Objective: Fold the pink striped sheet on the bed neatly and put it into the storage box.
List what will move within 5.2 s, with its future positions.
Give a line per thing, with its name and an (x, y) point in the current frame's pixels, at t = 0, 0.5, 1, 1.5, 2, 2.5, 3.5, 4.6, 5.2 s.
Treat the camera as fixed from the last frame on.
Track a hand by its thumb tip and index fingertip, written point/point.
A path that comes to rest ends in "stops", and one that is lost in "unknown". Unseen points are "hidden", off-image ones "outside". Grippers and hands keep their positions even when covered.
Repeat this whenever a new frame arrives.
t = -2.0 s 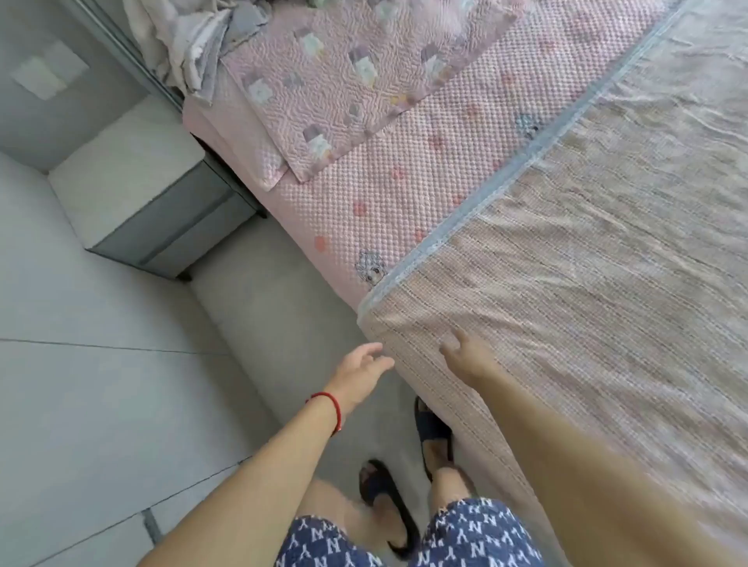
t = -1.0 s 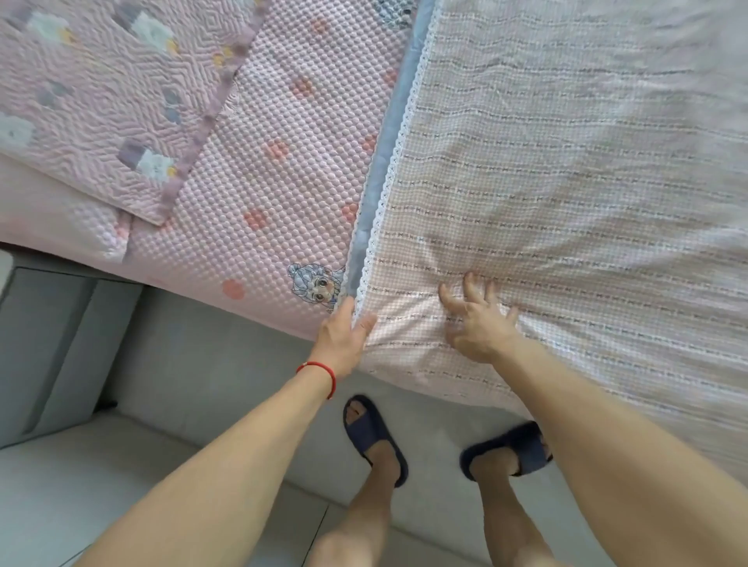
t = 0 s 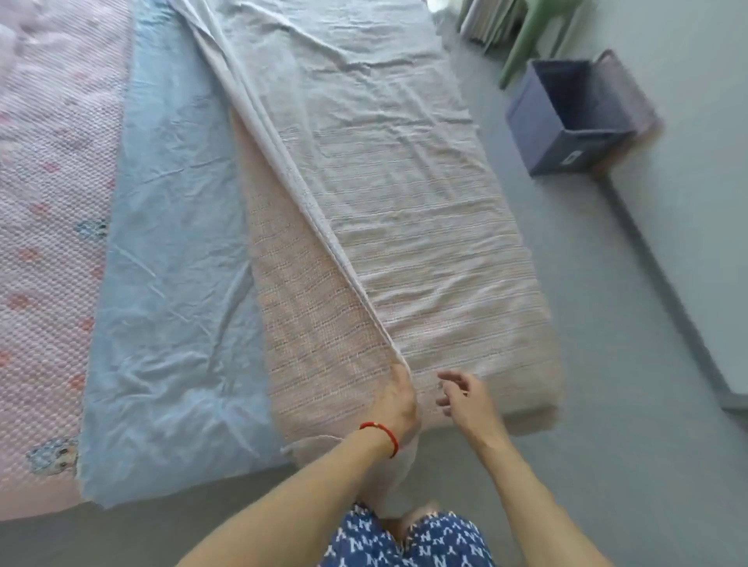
pink striped sheet: (380, 222) (446, 215) (314, 183) (314, 183) (314, 183) (314, 183) (314, 183) (314, 183) outside
left hand: (409, 398)/(400, 370) (507, 425)/(498, 417) (647, 269)/(649, 259) (745, 45)/(747, 32) outside outside outside outside outside
right hand: (446, 385)/(435, 378) (570, 387)/(562, 381) (723, 248)/(714, 243) outside outside outside outside outside outside

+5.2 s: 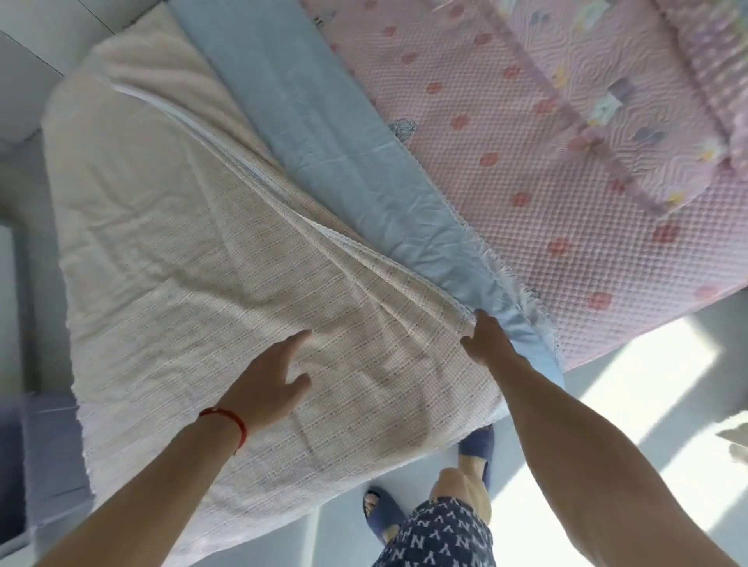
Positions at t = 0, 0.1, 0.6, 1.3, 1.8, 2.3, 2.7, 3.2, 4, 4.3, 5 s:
pink striped sheet: (228, 292) (234, 293) (199, 298) (180, 295) (161, 349) (159, 346) (217, 346) (230, 369) (225, 374) (227, 373) (217, 347)
left hand: (308, 374)/(309, 327) (314, 372)/(313, 327) (345, 384)/(339, 356) (219, 463)/(222, 461) (114, 523)/(123, 517) (95, 526)/(102, 518) (138, 496)/(146, 489) (117, 501)/(123, 489) (109, 507)/(107, 506) (112, 498)/(114, 492) (107, 464)/(118, 458)
right hand: (464, 340)/(475, 314) (460, 341)/(475, 319) (412, 383)/(412, 366) (275, 534)/(265, 516) outside outside outside outside outside outside (115, 529)/(139, 533)

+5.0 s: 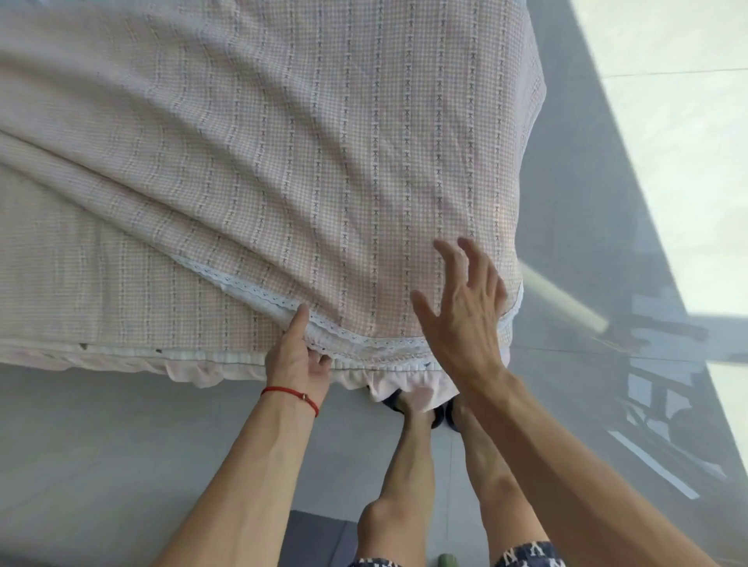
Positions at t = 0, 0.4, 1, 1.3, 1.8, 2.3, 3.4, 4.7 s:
pink striped sheet: (257, 181) (234, 193) (234, 193) (234, 193) (190, 188) (161, 183) (138, 193) outside
left hand: (313, 301)/(315, 313) (185, 296)/(154, 231) (189, 298)/(189, 232) (145, 278)/(154, 231) (89, 179)/(106, 179) (57, 258)/(73, 259) (71, 316)/(79, 334) outside
right hand: (416, 289)/(443, 240) (328, 274)/(317, 219) (357, 270)/(337, 229) (211, 246)/(238, 217) (151, 224)/(165, 236) (182, 292)/(189, 307) (109, 300)/(130, 270) (63, 253)/(74, 209)

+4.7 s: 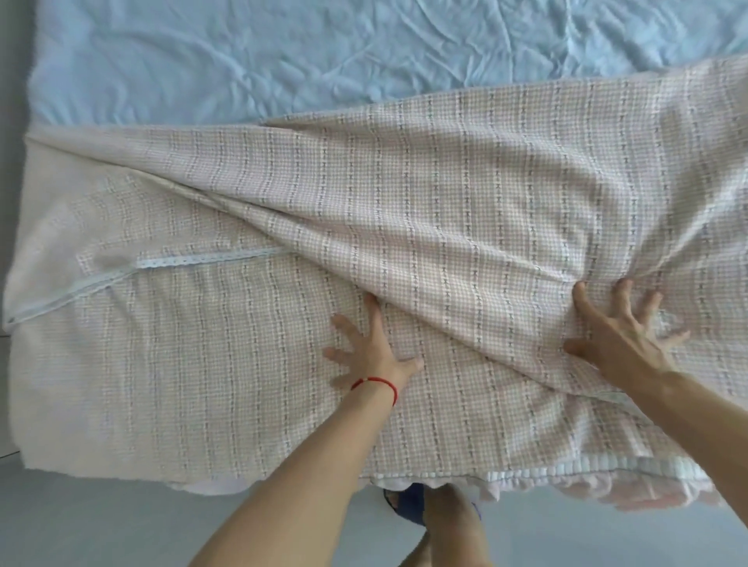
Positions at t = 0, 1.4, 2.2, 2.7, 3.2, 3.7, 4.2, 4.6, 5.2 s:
pink striped sheet: (392, 286) (374, 289) (431, 294) (419, 287) (361, 287) (283, 300) (283, 300) (283, 300) (239, 304)
left hand: (420, 362)/(371, 297) (223, 393)/(227, 369) (244, 460)/(245, 439) (257, 457)/(252, 434) (243, 451)/(237, 460) (102, 391)/(88, 343) (96, 393)/(100, 340) (54, 355)/(68, 347) outside
right hand: (565, 346)/(577, 290) (402, 410)/(409, 409) (545, 450)/(539, 460) (520, 444)/(553, 455) (258, 416)/(267, 362) (223, 380)/(180, 331) (222, 371)/(186, 323) (195, 374)/(181, 330) (59, 356)/(82, 361)

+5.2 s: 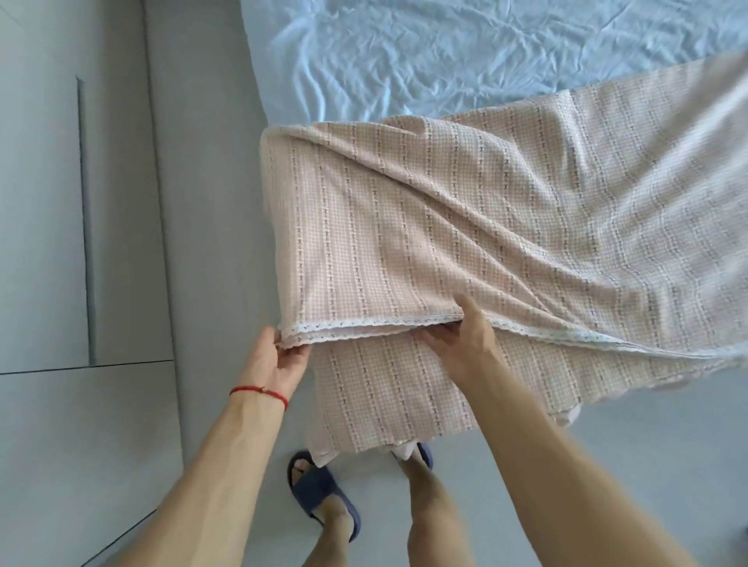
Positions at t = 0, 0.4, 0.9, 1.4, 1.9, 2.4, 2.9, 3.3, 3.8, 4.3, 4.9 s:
pink striped sheet: (526, 246) (526, 249) (517, 253) (533, 249) (549, 249) (546, 252) (536, 255) (571, 236) (563, 203) (517, 205) (459, 213)
left hand: (292, 329)/(297, 315) (280, 446)/(284, 427) (278, 454)/(285, 448) (270, 439)/(257, 435) (472, 427)/(517, 390) (396, 321)/(417, 302) (325, 177)/(325, 139) (291, 165)/(287, 162) (123, 81)/(170, 113) (99, 92)/(108, 109) outside/(36, 139)
right hand: (447, 293)/(440, 305) (452, 384)/(463, 395) (439, 418)/(440, 415) (467, 411)/(466, 413) (581, 396)/(568, 409) (466, 411)/(470, 427) (392, 402)/(396, 423) (356, 434)/(360, 435) (222, 489)/(268, 483) (126, 547)/(147, 549) (8, 532)/(18, 538)

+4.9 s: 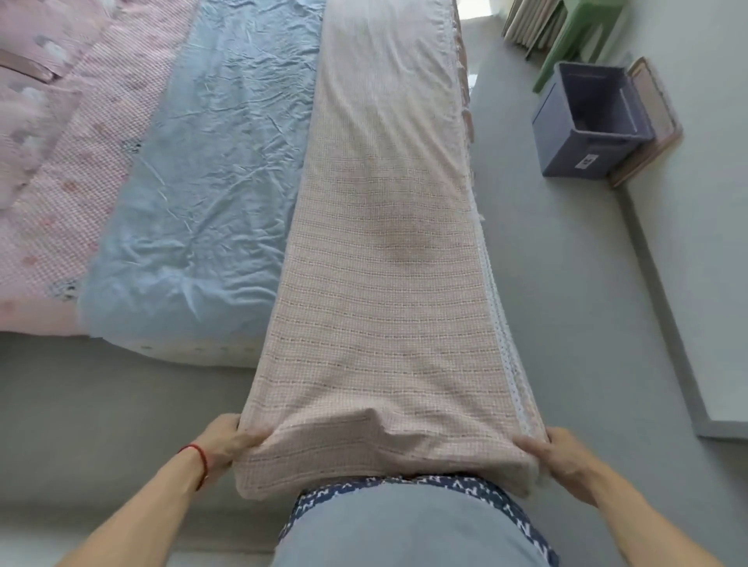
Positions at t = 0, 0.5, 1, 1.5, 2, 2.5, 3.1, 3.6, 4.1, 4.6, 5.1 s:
pink striped sheet: (386, 222) (391, 235) (388, 235) (378, 193) (391, 176) (386, 215) (385, 241) (384, 245) (385, 189) (383, 154) (388, 125)
left hand: (283, 432)/(273, 435) (269, 440)/(262, 460) (260, 424)/(255, 442) (246, 376)/(258, 368) (291, 285)/(295, 285) (292, 264)/(288, 280) (294, 324)/(284, 331) (283, 353)/(287, 349) (267, 346)/(264, 349) (269, 302)/(267, 291) (273, 254)/(276, 239)
right hand: (511, 440)/(515, 448) (515, 450)/(520, 455) (527, 435)/(527, 440) (534, 371)/(528, 362) (483, 294)/(472, 285) (474, 274)/(487, 287) (470, 335)/(474, 342) (466, 346)/(474, 360) (497, 343)/(497, 349) (501, 328)/(514, 329) (508, 274)/(516, 258)

